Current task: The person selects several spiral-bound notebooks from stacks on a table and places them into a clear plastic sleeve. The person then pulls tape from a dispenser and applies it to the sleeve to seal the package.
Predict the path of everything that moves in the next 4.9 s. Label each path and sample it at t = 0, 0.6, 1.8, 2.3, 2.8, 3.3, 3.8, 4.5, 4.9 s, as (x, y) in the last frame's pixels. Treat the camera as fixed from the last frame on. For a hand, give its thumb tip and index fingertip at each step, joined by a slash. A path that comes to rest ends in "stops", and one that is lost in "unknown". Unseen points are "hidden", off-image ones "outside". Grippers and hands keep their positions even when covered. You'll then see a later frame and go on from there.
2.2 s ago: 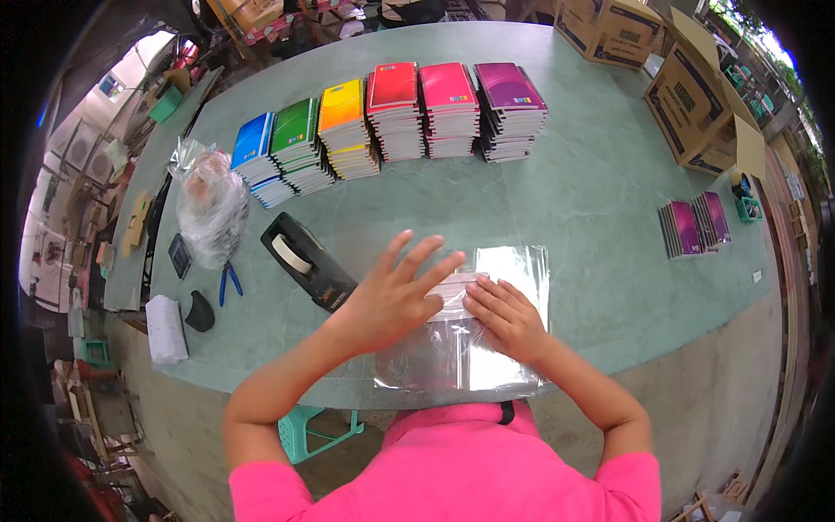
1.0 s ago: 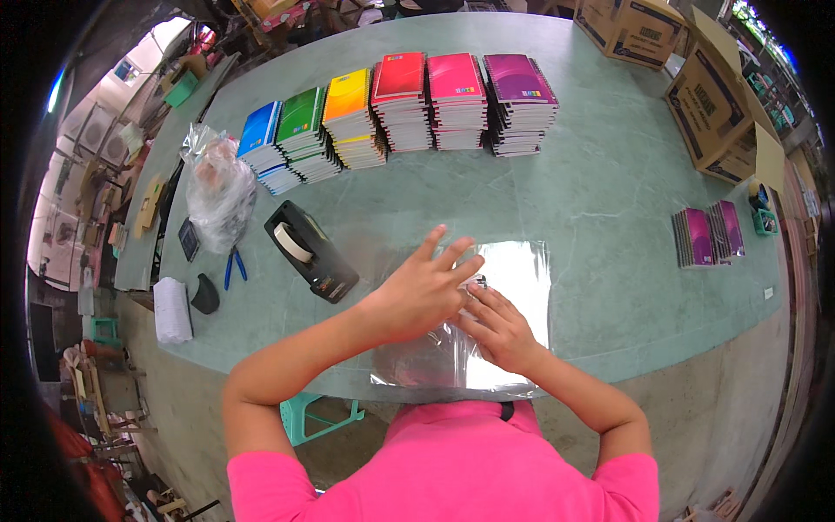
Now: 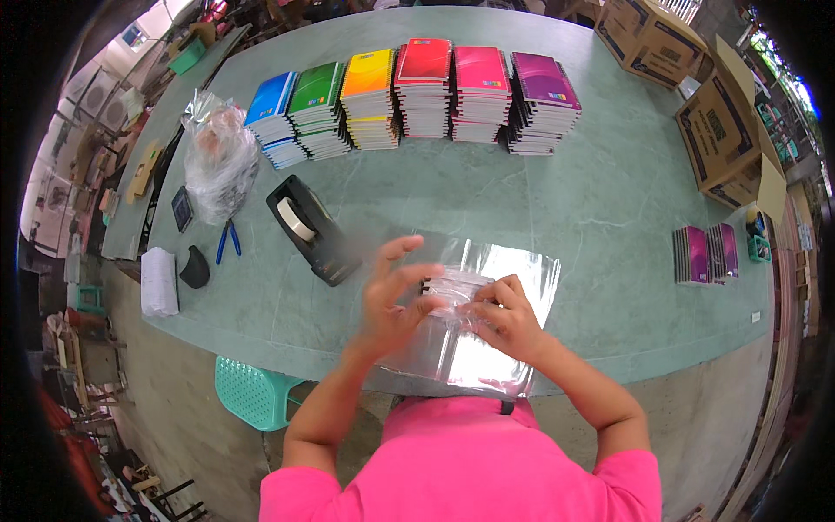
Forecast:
plastic-wrapped pack of spiral notebooks: (457, 295) (458, 300) (428, 304) (439, 305) (435, 315) (448, 302) (449, 302) (601, 316) (627, 318)
left hand: (445, 312)/(437, 267) (443, 297)/(446, 270) (314, 244)/(321, 259) (426, 314)/(433, 323) (311, 256)/(312, 266) (328, 290)/(326, 299) (459, 311)/(442, 319) (561, 353)/(595, 335) (551, 389)/(570, 376)
right hand: (468, 328)/(467, 313) (465, 303)/(469, 285) (467, 306)/(440, 287) (463, 307)/(438, 283) (446, 304)/(445, 252) (461, 260)/(448, 265) (454, 308)/(453, 270) (618, 291)/(597, 289) (577, 340)/(608, 281)

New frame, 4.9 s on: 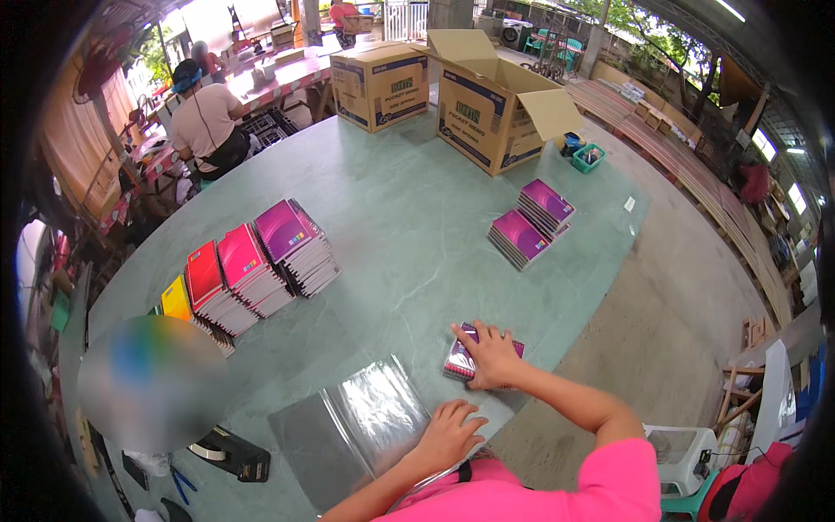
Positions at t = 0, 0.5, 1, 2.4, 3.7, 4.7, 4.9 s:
plastic-wrapped pack of spiral notebooks: (478, 355) (518, 222) (523, 232) stops
bundle of assorted-color spiral notebooks: hidden hidden hidden (244, 386) (268, 396) (314, 385) (322, 386)
left hand: (477, 441)/(483, 422) (448, 433)/(451, 418) (162, 352)/(161, 351) (172, 358)/(163, 344) (224, 373)/(236, 362) (229, 291)/(221, 274) (218, 300)/(213, 292)
right hand: (473, 387)/(458, 327) (517, 244)/(522, 209) (536, 260)/(533, 234) (237, 380)/(245, 370) (280, 365)/(274, 381) (314, 378)/(305, 369) (318, 373)/(309, 369)

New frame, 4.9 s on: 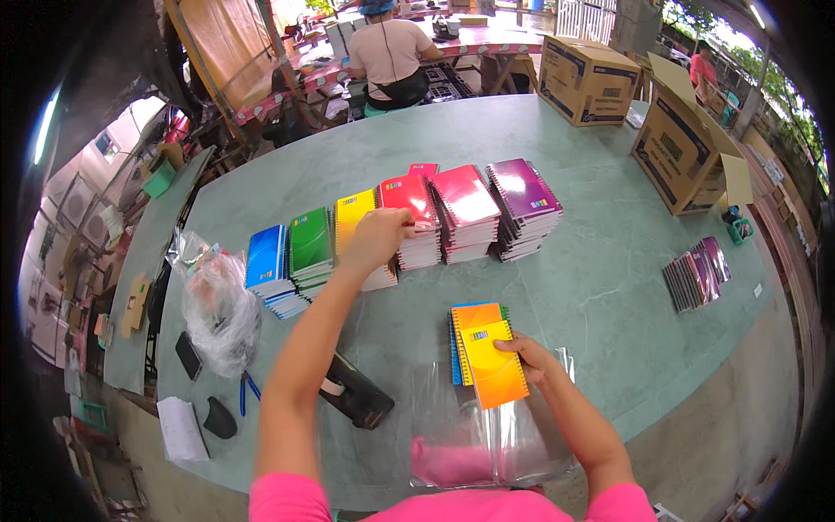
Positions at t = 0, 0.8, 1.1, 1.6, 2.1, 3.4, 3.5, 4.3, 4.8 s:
bundle of assorted-color spiral notebooks: (488, 356) (530, 352) (553, 353) (529, 339) (513, 343) (514, 422) (507, 423) (502, 432) (502, 418)
left hand: (410, 231)/(406, 221) (531, 223)/(523, 206) (547, 299)/(566, 301) (500, 246)/(500, 236) (411, 231)/(415, 211) (492, 443)/(493, 411) (489, 447)/(477, 405) (490, 448)/(479, 425) (499, 440)/(472, 403)
right hand: (495, 343)/(477, 335) (553, 347)/(534, 341) (565, 348)/(545, 337) (552, 320)/(528, 317) (534, 329)/(510, 328) (518, 388)/(505, 384) (524, 385)/(511, 369) (504, 437)/(505, 410) (489, 450)/(510, 399)

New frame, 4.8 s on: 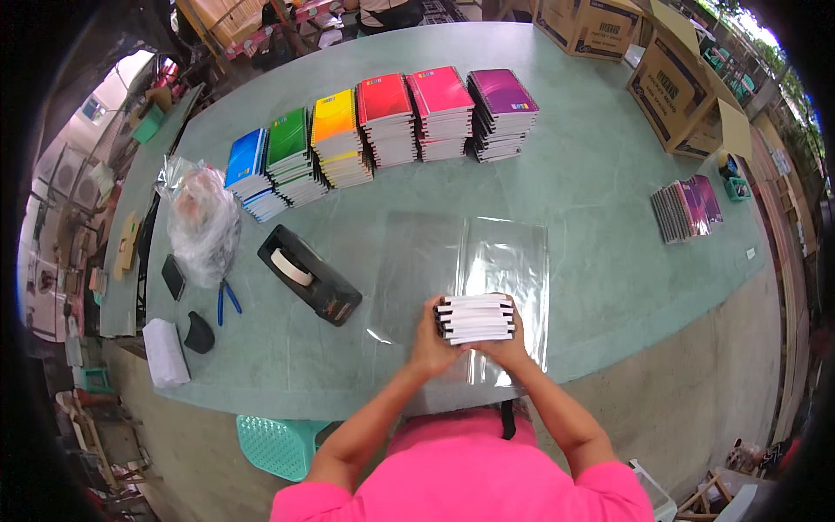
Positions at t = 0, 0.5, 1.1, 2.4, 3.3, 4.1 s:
bundle of assorted-color spiral notebooks: (475, 320) (488, 328) (488, 343) (463, 285) (454, 287) (461, 283)
left hand: (471, 344)/(443, 299) (476, 351)/(459, 311) (471, 359)/(468, 313) (462, 317)/(448, 301) (527, 342)/(518, 343) (459, 271)/(444, 256)
right hand: (459, 352)/(482, 296) (485, 360)/(496, 293) (474, 366)/(501, 314) (466, 292)/(493, 304) (574, 294)/(564, 322) (461, 311)/(473, 317)

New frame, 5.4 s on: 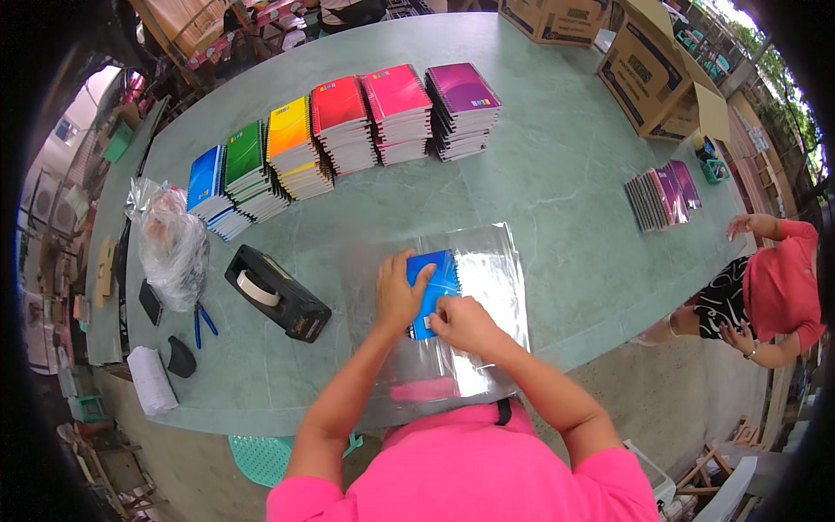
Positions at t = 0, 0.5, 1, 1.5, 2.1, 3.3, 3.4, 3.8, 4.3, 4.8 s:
clear plastic wrapping sleeve: (440, 290) (430, 292) (418, 292) (413, 298) (430, 298) (439, 290) (438, 293) (432, 296) (441, 293) (438, 305)
left hand: (429, 269)/(408, 253) (431, 226)/(436, 214) (374, 270)/(371, 264) (390, 326)/(388, 332) (436, 326)/(427, 317) (304, 329)/(312, 334) (308, 339)/(313, 347) (441, 288)/(422, 288) (427, 311)/(399, 275) (444, 338)/(417, 285)
right hand: (432, 319)/(443, 322) (440, 339)/(435, 314) (442, 323)/(432, 302) (437, 327)/(424, 285) (427, 312)/(417, 273) (445, 306)/(440, 291) (444, 307)/(435, 281) (438, 311)/(430, 250) (450, 313)/(461, 265) (441, 342)/(447, 280)

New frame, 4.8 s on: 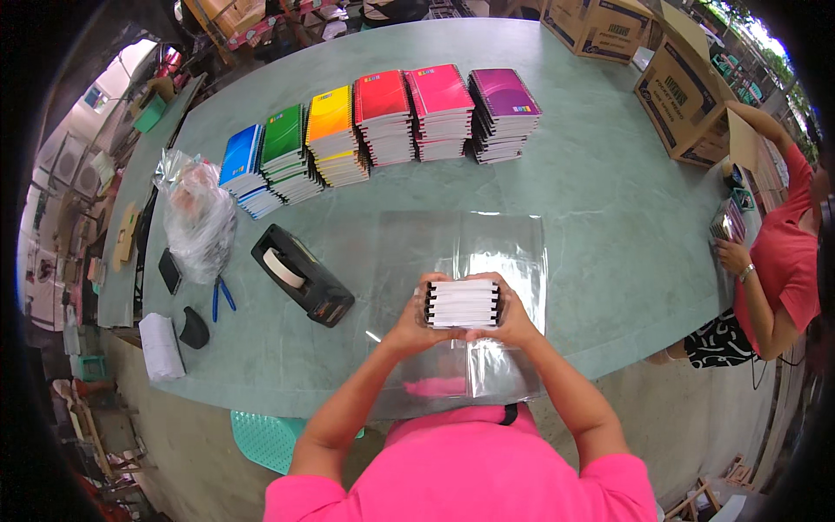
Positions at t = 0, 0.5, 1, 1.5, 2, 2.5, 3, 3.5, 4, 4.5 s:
bundle of assorted-color spiral notebooks: (462, 304) (463, 301) (463, 302) (464, 299) (465, 300) (457, 303) (453, 298) (431, 312) (445, 309) (441, 305)
clear plastic wrapping sleeve: (462, 304) (463, 311) (463, 297) (462, 310) (465, 307) (457, 311) (455, 303) (431, 312) (444, 302) (439, 317)
left hand: (465, 336)/(444, 282) (442, 328)/(443, 310) (448, 299)/(449, 280) (384, 303)/(376, 294) (323, 310)/(334, 319) (440, 314)/(446, 326) (458, 327)/(439, 345) (482, 350)/(483, 336) (421, 291)/(419, 276) (450, 400)/(459, 386)
right hand: (461, 340)/(474, 279) (471, 339)/(471, 314) (469, 300)/(468, 279) (486, 333)/(467, 313) (481, 325)/(467, 315) (476, 329)/(463, 317) (458, 322)/(462, 290) (455, 319)/(433, 245) (477, 278)/(457, 271) (470, 335)/(464, 311)

